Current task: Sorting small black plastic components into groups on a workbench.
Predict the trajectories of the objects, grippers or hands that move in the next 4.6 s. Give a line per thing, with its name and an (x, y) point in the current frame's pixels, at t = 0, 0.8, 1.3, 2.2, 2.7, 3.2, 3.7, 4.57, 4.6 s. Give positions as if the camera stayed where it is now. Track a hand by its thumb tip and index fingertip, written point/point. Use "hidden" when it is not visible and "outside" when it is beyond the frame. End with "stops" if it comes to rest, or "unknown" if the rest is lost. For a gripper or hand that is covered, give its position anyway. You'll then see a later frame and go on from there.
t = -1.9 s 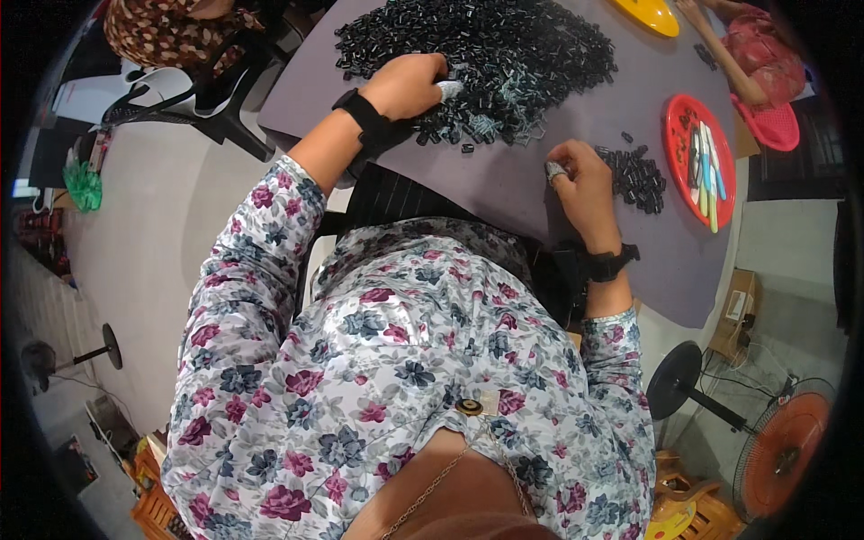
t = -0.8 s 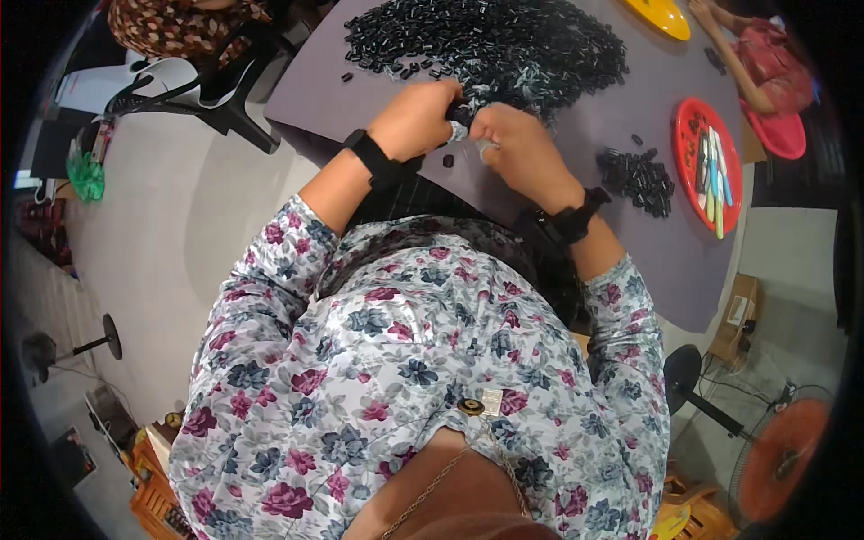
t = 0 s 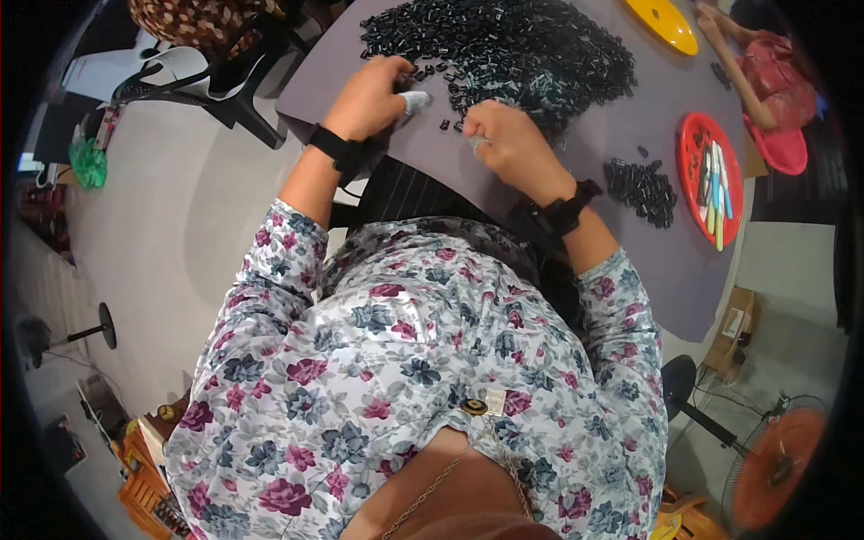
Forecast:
small black plastic component: hidden hidden hidden hidden (444, 127) (499, 163) (505, 166) (483, 158) (480, 154)
left hand: (412, 97)/(409, 73) (429, 87)/(431, 69) (391, 54)/(383, 25) (432, 130)/(441, 115) (427, 129)/(444, 119) (481, 161)/(496, 157) (488, 166)/(505, 161) (471, 160)/(481, 158) (466, 155)/(476, 152)
right hand: (481, 143)/(471, 133) (525, 169)/(520, 156) (527, 184)/(522, 169) (532, 184)/(525, 169) (536, 180)/(529, 167) (519, 177)/(517, 162) (517, 179)/(515, 167) (518, 172)/(506, 158) (521, 162)/(509, 150)

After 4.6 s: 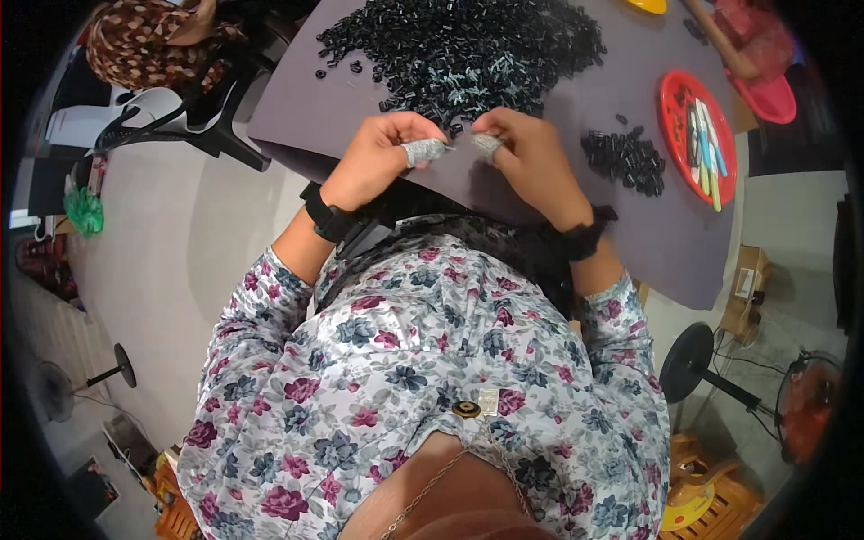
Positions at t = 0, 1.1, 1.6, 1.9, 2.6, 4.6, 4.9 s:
small black plastic component: (447, 146) (466, 151) (473, 172) (476, 170) hidden hidden hidden
left hand: (432, 148)/(443, 144) (452, 152)/(460, 147) (458, 165)/(472, 144) (461, 168)/(475, 142) (472, 169)/(489, 145) (384, 88)/(385, 67) (341, 34)/(319, 18)
right hand: (491, 147)/(476, 137) (486, 157)/(472, 146) (484, 180)/(458, 155) (480, 179)/(466, 160) (486, 190)/(488, 164) (557, 166)/(558, 151) (554, 165)/(557, 152)

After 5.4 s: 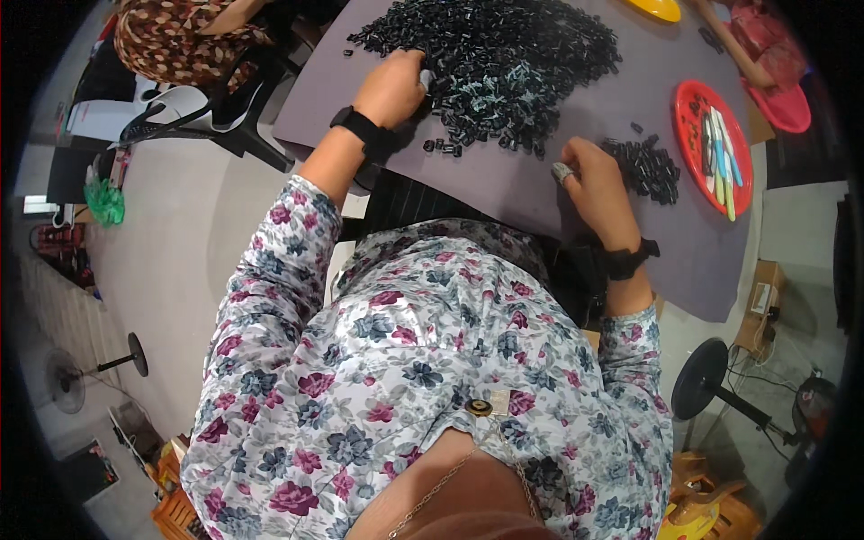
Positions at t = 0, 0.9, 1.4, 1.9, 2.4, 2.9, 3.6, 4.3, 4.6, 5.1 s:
small black plastic component: hidden hidden hidden hidden hidden (446, 145) (489, 161) (497, 163) stops
left hand: (419, 79)/(421, 55) (412, 151)/(430, 132) (406, 149)/(428, 132) (425, 141)/(435, 131) (401, 138)/(424, 122) (418, 146)/(442, 133) (477, 165)/(487, 158) (483, 167)/(494, 161) (486, 159)/(497, 154) (487, 159)/(498, 154)
right hand: (565, 171)/(569, 159) (573, 179)/(570, 163) (577, 176)/(571, 163) (574, 176)/(571, 162) (556, 177)/(551, 164) (555, 178)/(551, 167) (505, 172)/(499, 157) (508, 176)/(502, 148) (519, 173)/(509, 143) (518, 172)/(512, 144)

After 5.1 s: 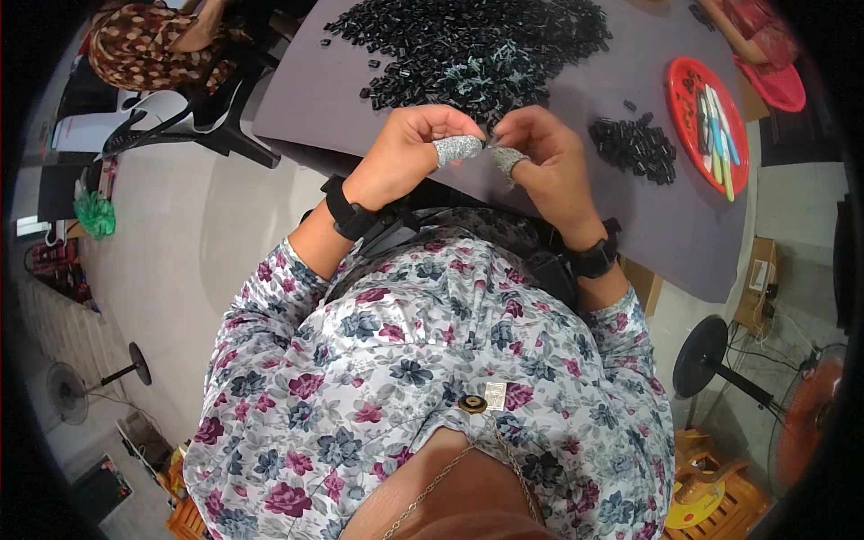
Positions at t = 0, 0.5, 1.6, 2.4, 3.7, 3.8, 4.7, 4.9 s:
small black plastic component: (483, 144) (485, 149) (409, 106) (426, 130) (474, 161) (474, 162) (478, 175) (485, 174)
left hand: (470, 146)/(481, 140) (473, 151)/(484, 147) (398, 110)/(404, 101) (411, 127)/(418, 119) (459, 161)/(473, 140) (459, 162)/(474, 141) (467, 168)/(488, 133) (471, 169)/(489, 133)
right hand: (504, 158)/(496, 130) (501, 163)/(492, 134) (502, 136)/(492, 117) (477, 146)/(463, 132) (496, 165)/(480, 155) (496, 166)/(479, 157) (484, 182)/(460, 156) (484, 181)/(463, 161)

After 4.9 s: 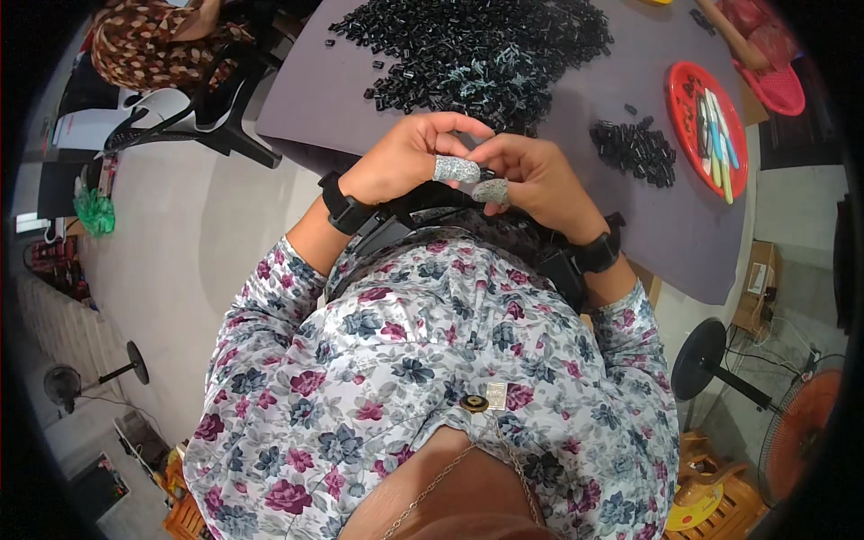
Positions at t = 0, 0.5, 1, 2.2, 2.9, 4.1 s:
left hand: (473, 169)/(491, 135) (471, 180)/(497, 143) (478, 166)/(495, 133) (395, 121)/(404, 103) (414, 145)/(432, 128) (411, 140)/(436, 116)
right hand: (485, 182)/(465, 161) (492, 190)/(463, 167) (490, 185)/(488, 158) (598, 152)/(602, 137) (531, 149)/(514, 136) (490, 131)/(482, 127)

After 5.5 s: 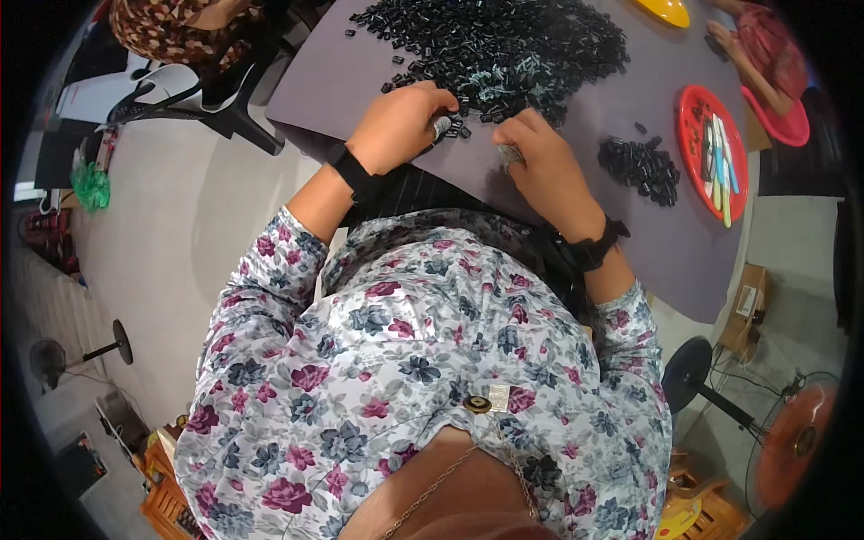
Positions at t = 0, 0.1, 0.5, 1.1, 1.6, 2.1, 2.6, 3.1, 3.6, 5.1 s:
small black plastic component: hidden hidden (447, 116) (484, 137) (492, 145) (462, 149) (449, 133) (475, 142) (479, 149) hidden
left hand: (428, 120)/(449, 107) (427, 120)/(450, 110) (428, 121)/(446, 113) (472, 137)/(486, 133) (470, 149)/(490, 143) (444, 149)/(461, 146) (432, 130)/(445, 127) (454, 145)/(471, 142) (448, 151)/(475, 147) (477, 159)/(496, 123)
right hand: (514, 149)/(502, 137) (519, 156)/(508, 140) (518, 167)/(514, 151) (509, 145)/(504, 134) (502, 151)/(497, 143) (514, 161)/(509, 143) (477, 134)/(474, 128) (493, 144)/(481, 136) (495, 152)/(487, 143) (504, 176)/(488, 147)

